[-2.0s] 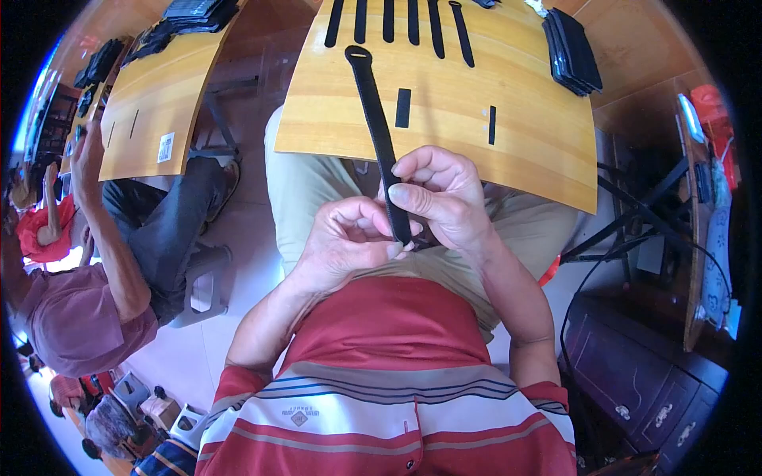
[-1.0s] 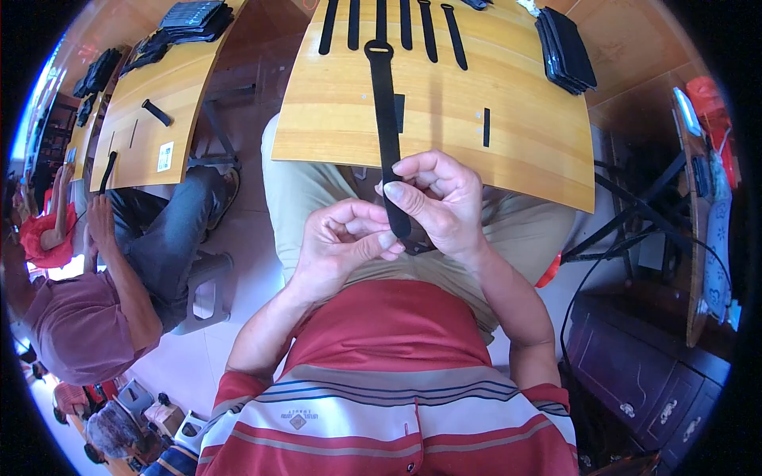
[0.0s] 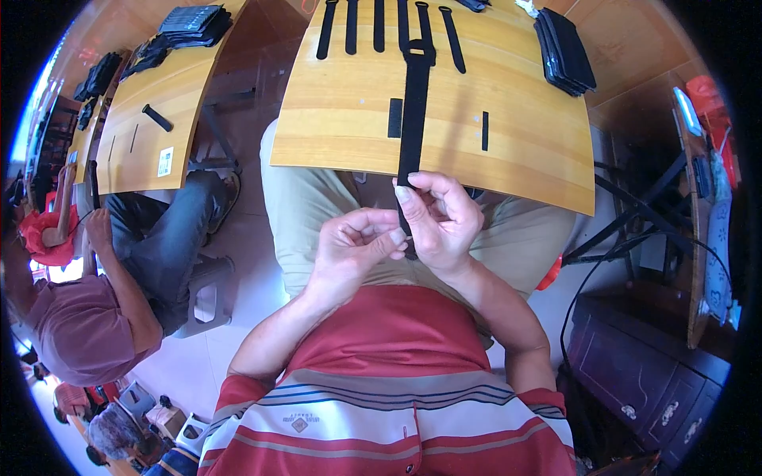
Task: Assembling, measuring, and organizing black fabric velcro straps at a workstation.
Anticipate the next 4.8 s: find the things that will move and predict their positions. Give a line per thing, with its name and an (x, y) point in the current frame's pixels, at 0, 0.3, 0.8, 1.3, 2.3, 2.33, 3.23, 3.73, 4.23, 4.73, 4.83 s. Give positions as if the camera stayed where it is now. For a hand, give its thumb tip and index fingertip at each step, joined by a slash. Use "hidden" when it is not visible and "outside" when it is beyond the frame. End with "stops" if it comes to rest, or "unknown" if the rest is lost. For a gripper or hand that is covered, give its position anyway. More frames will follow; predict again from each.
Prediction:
black velcro strap stack: (412, 131) (393, 131) (339, 121) (320, 134) (330, 173) (335, 172) (336, 157) (330, 176) (346, 188) (352, 177) (354, 200)
left hand: (396, 231)/(400, 219) (395, 236)/(398, 226) (377, 227)/(380, 211) (379, 226)/(379, 222) (380, 264)/(377, 262) (378, 266)/(375, 264) (369, 266)/(363, 266) (378, 271)/(369, 262) (375, 282)/(369, 281) (377, 274)/(364, 280) (380, 285)/(367, 291)
right hand: (404, 191)/(410, 178) (398, 191)/(403, 175) (399, 224)/(396, 203) (395, 228)/(396, 208) (401, 254)/(407, 252) (401, 257)/(408, 254) (379, 266)/(384, 251) (381, 261)/(384, 250) (385, 269)/(388, 262) (376, 277)/(378, 258) (390, 266)/(390, 252)

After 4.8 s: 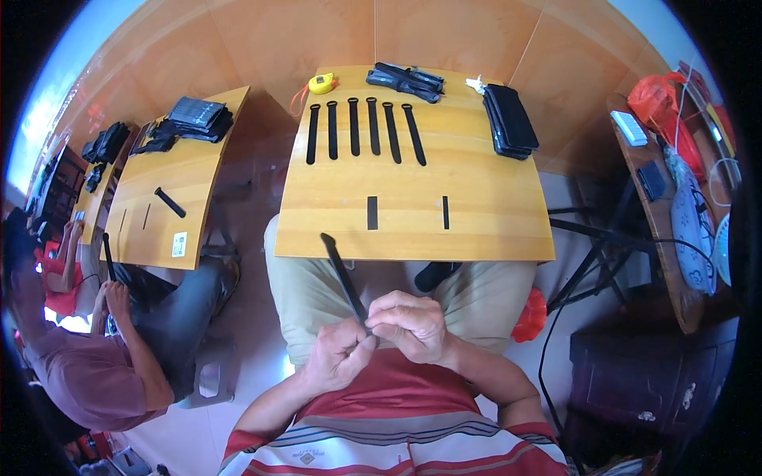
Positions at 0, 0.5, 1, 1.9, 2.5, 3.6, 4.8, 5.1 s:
black velcro strap stack: (345, 280) (335, 293) (338, 271) (359, 254) (392, 213) (368, 228) (372, 229) (374, 226)
black velcro strap: hidden (513, 140) (455, 146) (441, 137) stops
left hand: (371, 343)/(361, 350) (328, 365)/(315, 375) (333, 339)/(322, 351) (357, 322)/(345, 330) (387, 296)/(384, 297) (378, 312)/(382, 308) stops
right hand: (376, 326)/(375, 316) (571, 117)/(565, 113) (470, 167)/(468, 161) (446, 174)/(449, 164) (389, 269)/(394, 261) (389, 278)/(390, 267) stops

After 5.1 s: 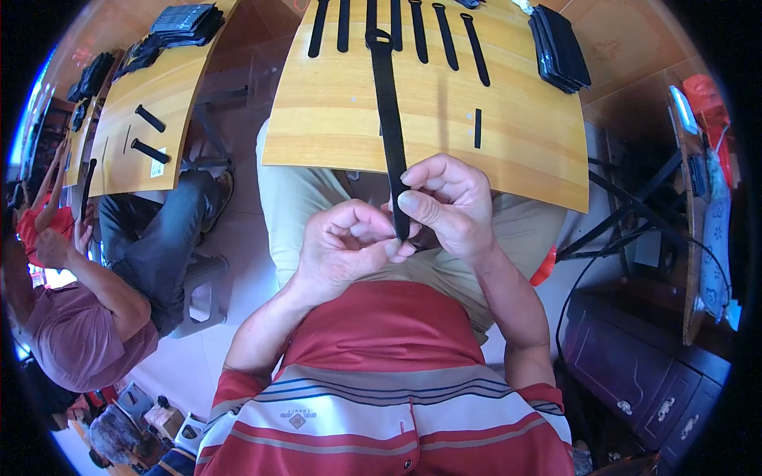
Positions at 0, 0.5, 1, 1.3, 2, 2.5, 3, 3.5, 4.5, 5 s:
black velcro strap stack: (391, 131) (399, 125) (398, 120) (387, 126) (301, 163) (299, 172) (312, 159) (296, 164) (342, 248) (237, 196)
black velcro strap with logo: hidden hidden hidden hidden hidden hidden hidden hidden (535, 117) (568, 126)
left hand: (390, 247)/(389, 233) (387, 235)/(385, 215) (390, 229)/(401, 216) (391, 230)/(397, 227) (372, 240)/(369, 235) (366, 246)/(363, 242) (359, 249)/(346, 244) (350, 245)/(345, 246) (283, 307)/(280, 310) (246, 244)/(248, 256)
right hand: (404, 198)/(404, 184) (404, 193)/(406, 179) (403, 185)/(405, 172) (393, 189)/(398, 174) (391, 238)/(382, 217) (387, 237)/(383, 227) (367, 245)/(362, 234) (356, 255)/(353, 231) (606, 83)/(599, 77) (625, 131)/(622, 123)

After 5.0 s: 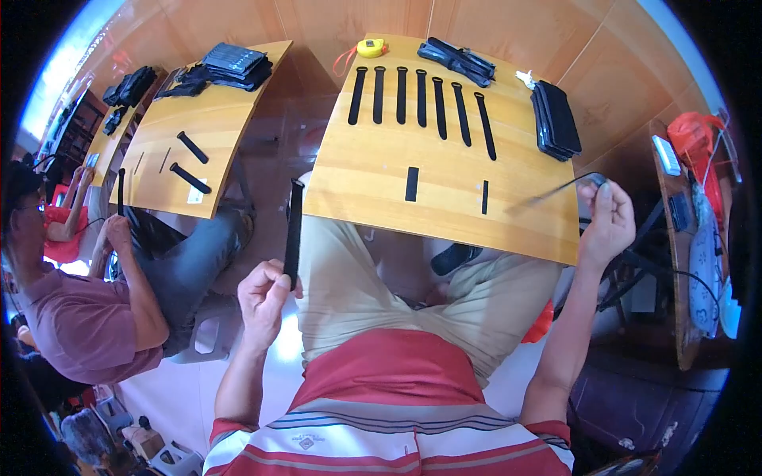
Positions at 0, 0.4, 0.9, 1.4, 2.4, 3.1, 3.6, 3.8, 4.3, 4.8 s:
black velcro strap stack: (293, 232) (327, 217) (333, 187) (331, 179) stops
black velcro strap with logo: (557, 189) (515, 175) (511, 187) (504, 200) (440, 276) (427, 237) (436, 234) stops
left hand: (284, 277)/(284, 289) (319, 249)/(323, 259) (317, 228)/(324, 240) (311, 245)/(315, 241) (438, 285)/(438, 268) (458, 295)/(454, 291) (456, 294)/(460, 286) stops
right hand: (604, 187)/(602, 181) (576, 214)/(576, 207) (553, 215)/(553, 209) (540, 222)/(538, 217) (455, 278)/(459, 267) (464, 289)/(471, 283) (469, 291)/(474, 279) stops

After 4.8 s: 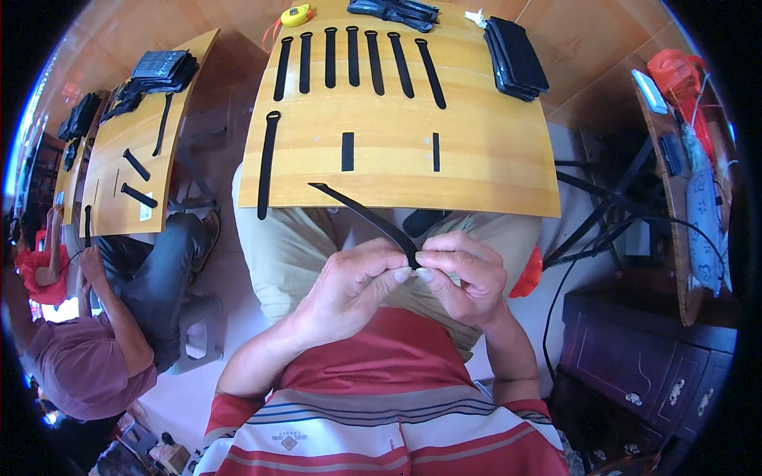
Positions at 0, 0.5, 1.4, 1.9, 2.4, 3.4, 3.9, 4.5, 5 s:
black velcro strap with logo: (369, 215) (370, 221) (359, 213) (350, 216) (398, 192) (485, 168) (484, 170) (478, 172) (465, 175)
left hand: (407, 275)/(411, 269) (409, 278)/(409, 270) (403, 277)/(403, 272) (394, 279)/(395, 272) (392, 275)/(394, 261) (339, 115)/(340, 101) (343, 116)/(342, 102) (343, 114)/(344, 102) (346, 108)/(344, 94)
right hand: (422, 271)/(421, 258) (424, 271)/(421, 258) (415, 273)/(414, 261) (406, 271)/(407, 261) (400, 265)/(399, 251) (444, 237)/(453, 230) (450, 234)/(453, 225) (448, 235)/(450, 228) (438, 238)/(443, 230)

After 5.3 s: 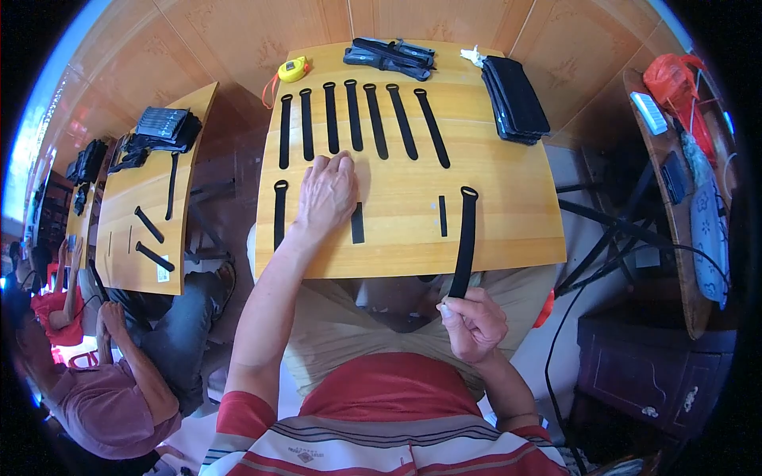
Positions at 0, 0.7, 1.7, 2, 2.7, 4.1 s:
black velcro strap with logo: (466, 244) (462, 248) (435, 257) (411, 243) (363, 256) (331, 298)
left hand: (350, 176)/(347, 160) (351, 172)/(346, 156) (416, 257)/(419, 247) (411, 253)/(413, 253) (370, 253)/(353, 258) (282, 280)/(269, 271)
right hand: (444, 307)/(448, 302) (441, 311)/(444, 308) (432, 317)/(429, 312) (410, 333)/(410, 310) (411, 312)/(400, 294) (399, 337)/(403, 336)

